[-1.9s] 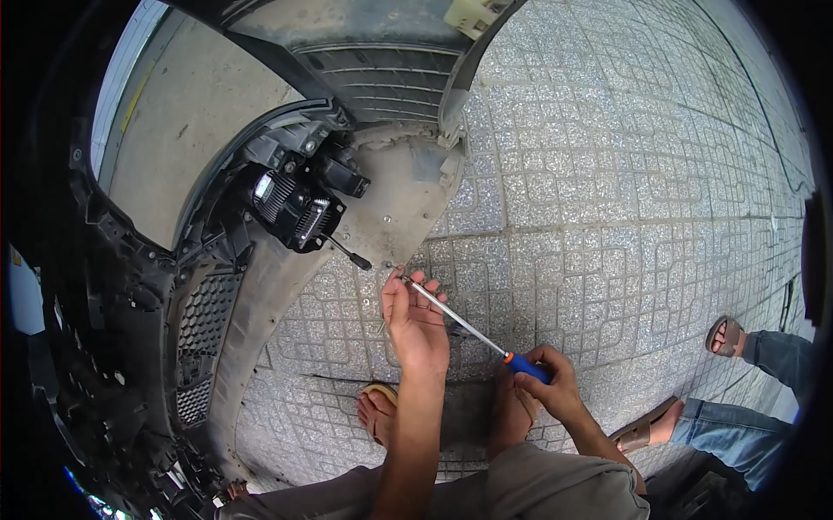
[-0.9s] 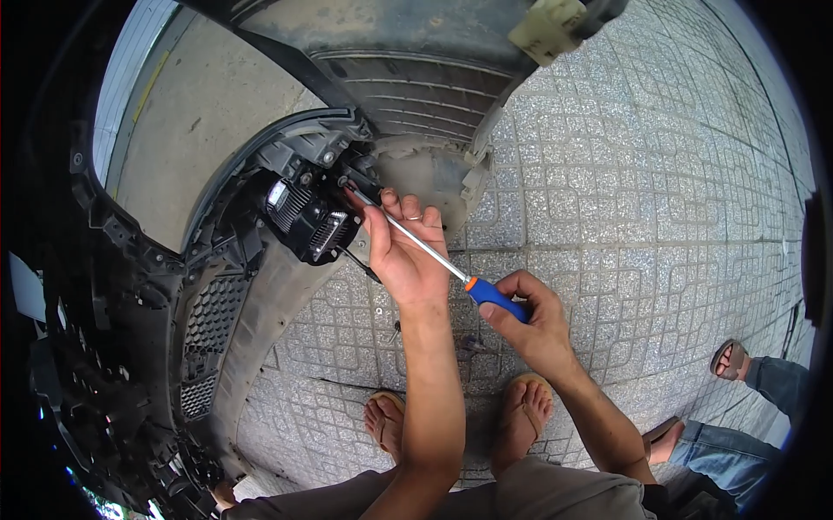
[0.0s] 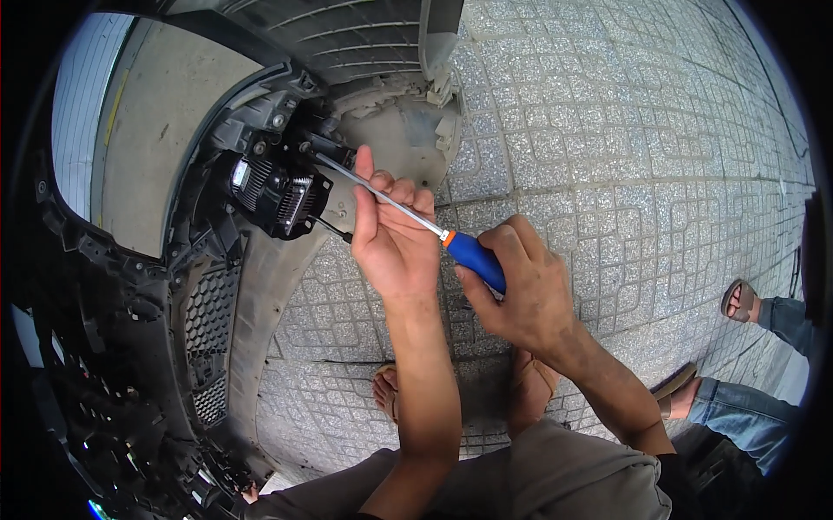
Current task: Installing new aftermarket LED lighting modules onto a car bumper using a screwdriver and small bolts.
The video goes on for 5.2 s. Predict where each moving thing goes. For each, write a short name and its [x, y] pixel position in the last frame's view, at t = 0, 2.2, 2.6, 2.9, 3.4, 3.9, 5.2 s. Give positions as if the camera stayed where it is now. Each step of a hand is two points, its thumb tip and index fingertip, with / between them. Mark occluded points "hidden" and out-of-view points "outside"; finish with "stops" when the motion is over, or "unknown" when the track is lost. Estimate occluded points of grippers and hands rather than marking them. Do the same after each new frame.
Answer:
blue-handled screwdriver: [427, 224] [436, 208] [432, 209] [425, 214] [427, 215] [430, 208] [430, 202]
left hand: [347, 188]/[355, 149] [372, 174]/[383, 165] [368, 175]/[380, 168] [359, 175]/[371, 168] [359, 172]/[371, 164] [373, 178]/[393, 158] [154, 240]/[157, 205]
right hand: [466, 271]/[485, 250] [502, 272]/[506, 234] [497, 275]/[505, 232] [489, 289]/[501, 236] [499, 255]/[493, 247] [504, 261]/[501, 235] [492, 251]/[496, 235]

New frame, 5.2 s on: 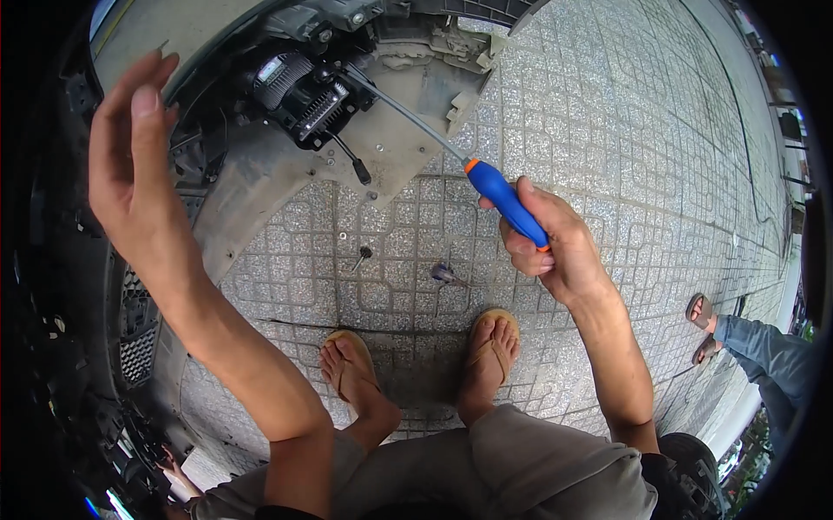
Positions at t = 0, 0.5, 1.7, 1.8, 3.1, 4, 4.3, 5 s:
blue-handled screwdriver: [450, 149] [442, 161] [443, 153] [445, 159] [473, 148] [490, 125] [481, 133] [458, 150]
left hand: [170, 79]/[180, 57] outside/[247, 28] [244, 4]/[243, 30] [246, 1]/[246, 28] outside/[286, 12] outside/[315, 2] outside outside/[267, 17]
right hand: [504, 203]/[501, 195] [488, 206]/[480, 198] [474, 202]/[490, 167] [488, 188]/[479, 180] [511, 178]/[495, 156] [509, 160]/[514, 135] [509, 154]/[495, 148] [479, 186]/[477, 166]

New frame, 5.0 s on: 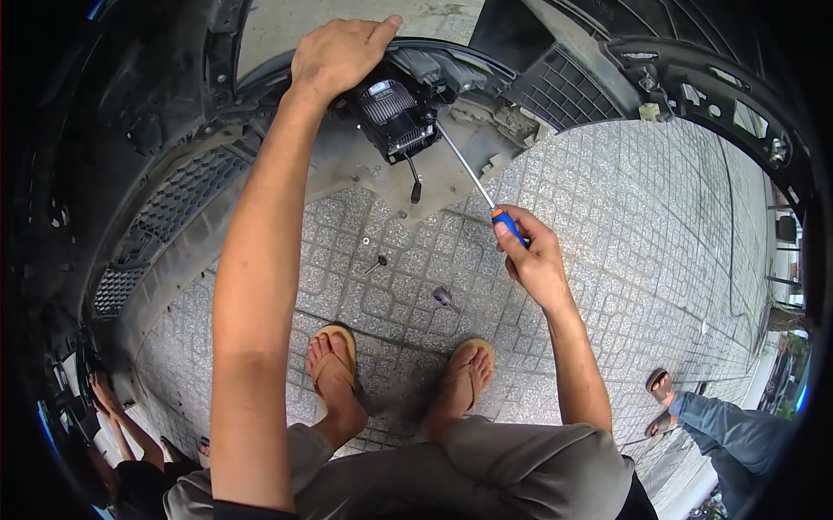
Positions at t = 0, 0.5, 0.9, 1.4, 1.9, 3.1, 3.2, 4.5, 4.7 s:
blue-handled screwdriver: [487, 198] [501, 190] [505, 192] [492, 202] [510, 288] [409, 271] [407, 265] [413, 221] [408, 222]
small metal bolt: hidden hidden hidden hidden [370, 241] [345, 177] [345, 170] [350, 123] [345, 121]
left hand: [393, 23]/[378, 39] [457, 213]/[448, 198] [483, 236]/[478, 216] [473, 247]/[473, 239] [369, 247]/[367, 235] [338, 176]/[349, 175] [339, 171]/[350, 169] [335, 122]/[346, 40] [333, 126]/[346, 39]
right hand: [496, 228]/[496, 214] [518, 209]/[511, 195] [518, 209]/[513, 193] [501, 221]/[489, 210] [505, 319]/[505, 296] [417, 307]/[422, 269] [416, 303]/[422, 265] [422, 265]/[438, 237] [419, 264]/[435, 237]

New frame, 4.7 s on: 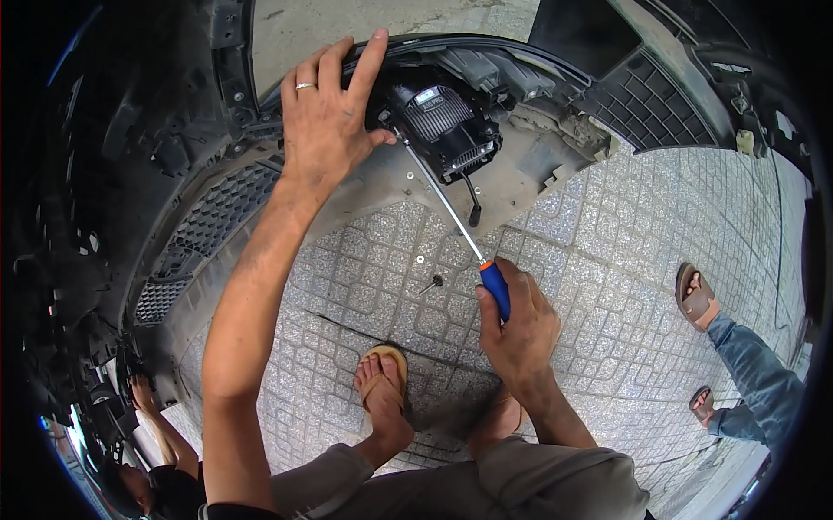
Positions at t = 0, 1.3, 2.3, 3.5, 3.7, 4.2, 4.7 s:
left hand: [383, 134]/[389, 35] [387, 132]/[386, 42] [427, 185]/[398, 153] [402, 36]/[382, 61] [402, 35]/[385, 58] stops
right hand: [485, 291]/[503, 261] [488, 286]/[483, 284] [510, 267]/[487, 268] [501, 298]/[486, 285] [527, 291]/[492, 287] [506, 281]/[491, 285] [499, 274]/[486, 276]

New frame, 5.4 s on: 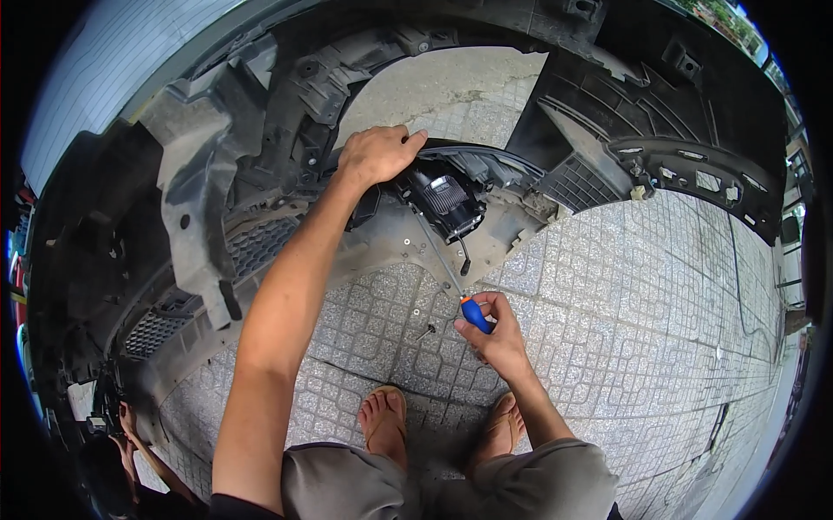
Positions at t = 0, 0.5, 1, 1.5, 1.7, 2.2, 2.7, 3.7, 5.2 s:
right hand: [465, 316]/[475, 302] [465, 317]/[469, 309] [463, 318]/[477, 299] [463, 315]/[481, 296] [485, 301]/[483, 292] [468, 309]/[477, 299] [469, 311]/[476, 297] [467, 316]/[480, 292] [458, 316]/[470, 291]

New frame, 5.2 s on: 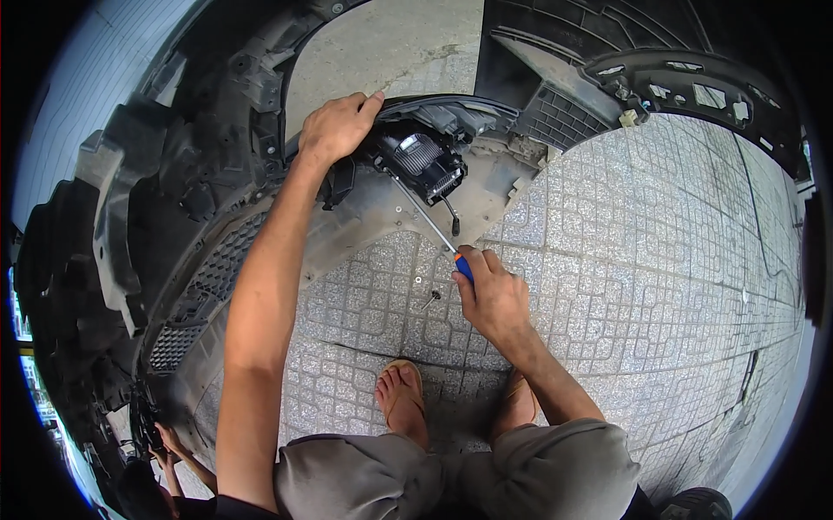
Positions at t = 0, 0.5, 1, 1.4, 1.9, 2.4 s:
blue-handled screwdriver: [446, 243] [441, 244] [445, 245] [445, 243] [439, 245] [482, 253]
left hand: [380, 96]/[365, 110] [373, 95]/[358, 111] [375, 97]/[361, 114] [378, 97]/[362, 113] [372, 98]/[358, 112] [434, 137]/[414, 109]
right hand: [455, 279]/[464, 251] [451, 277]/[461, 251] [450, 271]/[464, 245] [452, 274]/[462, 243] [446, 268]/[450, 249] [480, 255]/[474, 252]

